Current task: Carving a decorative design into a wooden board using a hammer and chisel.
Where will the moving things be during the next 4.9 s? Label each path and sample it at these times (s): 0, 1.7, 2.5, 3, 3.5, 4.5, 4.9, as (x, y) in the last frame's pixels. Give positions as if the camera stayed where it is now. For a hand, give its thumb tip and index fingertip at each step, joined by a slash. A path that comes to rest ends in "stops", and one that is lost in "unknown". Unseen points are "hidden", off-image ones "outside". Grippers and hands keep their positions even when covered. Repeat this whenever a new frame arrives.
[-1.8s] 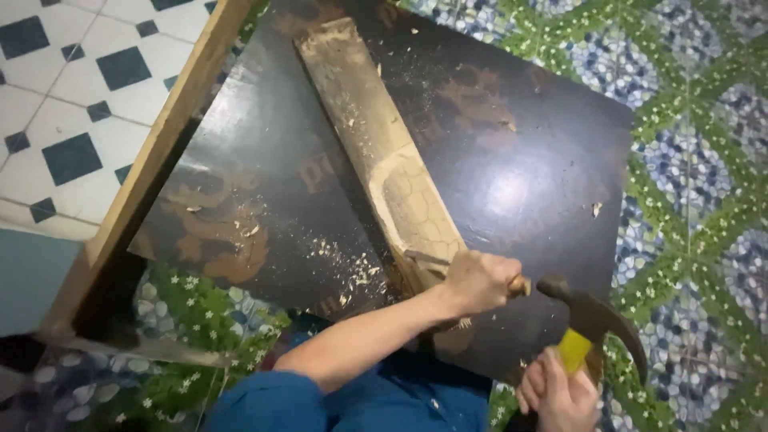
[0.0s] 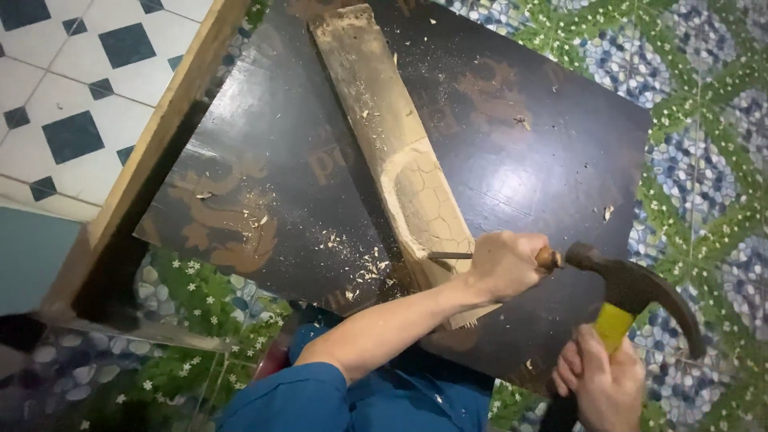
wooden-handled chisel: (497, 257) (485, 274) (463, 264) (481, 287) (484, 282) (477, 272) (473, 280)
claw hammer with yellow and black handle: (611, 329) (582, 357) (579, 361) (595, 385) (578, 381) (562, 365) (596, 389)
left hand: (554, 254)/(528, 270) (546, 280)/(514, 288) (522, 277)/(501, 286) (535, 301)/(504, 308) (536, 293)/(509, 301) (528, 284)/(503, 293) (522, 291)/(500, 302)
right hand: (650, 354)/(636, 361) (560, 351)/(552, 375) (560, 359)/(540, 383) (565, 374)/(562, 411) (556, 372)/(545, 395) (560, 392)/(545, 394) (566, 378)/(557, 408)

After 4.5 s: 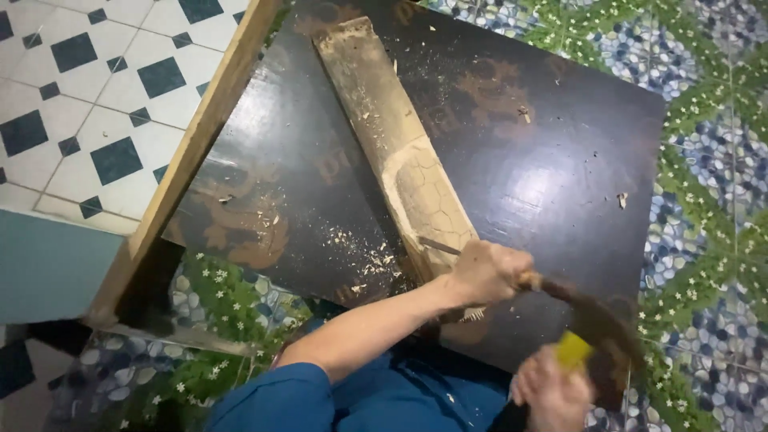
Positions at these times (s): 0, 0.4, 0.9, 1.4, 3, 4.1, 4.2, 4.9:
wooden-handled chisel: (480, 262) (475, 268) (478, 260) (474, 262) (472, 265) (455, 264) (466, 272) (476, 263)
claw hammer with yellow and black handle: (572, 352) (610, 375) (640, 393) (583, 363) (624, 396) (586, 381) (588, 378) (569, 366)
left hand: (532, 271)/(507, 281) (525, 277)/(503, 289) (541, 269)/(504, 274) (530, 267)/(501, 274) (531, 282)/(498, 281) (514, 274)/(487, 286) (520, 286)/(497, 299) (528, 271)/(503, 279)
right hand: (572, 379)/(557, 382) (578, 365)/(570, 396) (600, 367)/(596, 401) (560, 358)/(554, 370) (587, 368)/(585, 411) (547, 360)/(555, 402) (556, 361)/(556, 397) (545, 353)/(551, 378)

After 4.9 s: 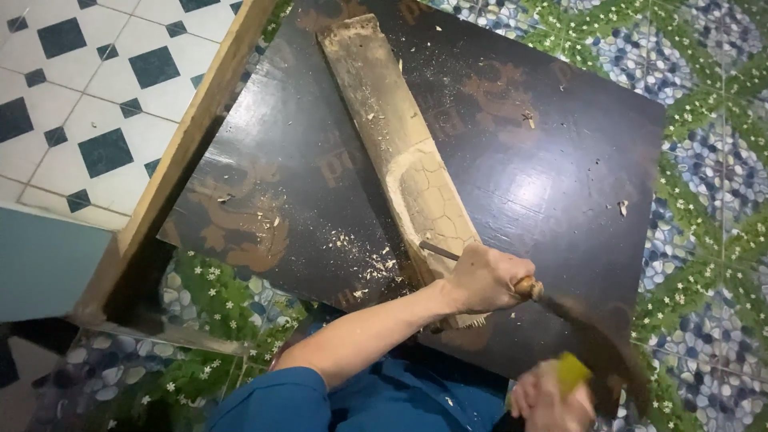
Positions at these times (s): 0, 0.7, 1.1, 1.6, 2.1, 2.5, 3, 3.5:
wooden-handled chisel: (481, 268) (466, 260) (470, 275) (473, 265) (463, 252) (425, 251) (365, 269) (372, 264)
claw hammer with yellow and black handle: (570, 373) (546, 366) (586, 383) (558, 366) (561, 359) (563, 361) (522, 352) (520, 355)
left hand: (534, 277)/(509, 285) (525, 267)/(494, 277) (525, 285)/(495, 298) (532, 281)/(497, 281) (518, 266)/(485, 270) (454, 252)/(454, 233) (403, 261)/(407, 218) (416, 248)/(412, 240)
right hand: (546, 359)/(551, 384) (528, 352)/(523, 378) (565, 367)/(558, 387) (537, 357)/(540, 389) (549, 359)/(542, 386) (535, 353)/(539, 373) (503, 354)/(502, 368) (503, 356)/(501, 366)

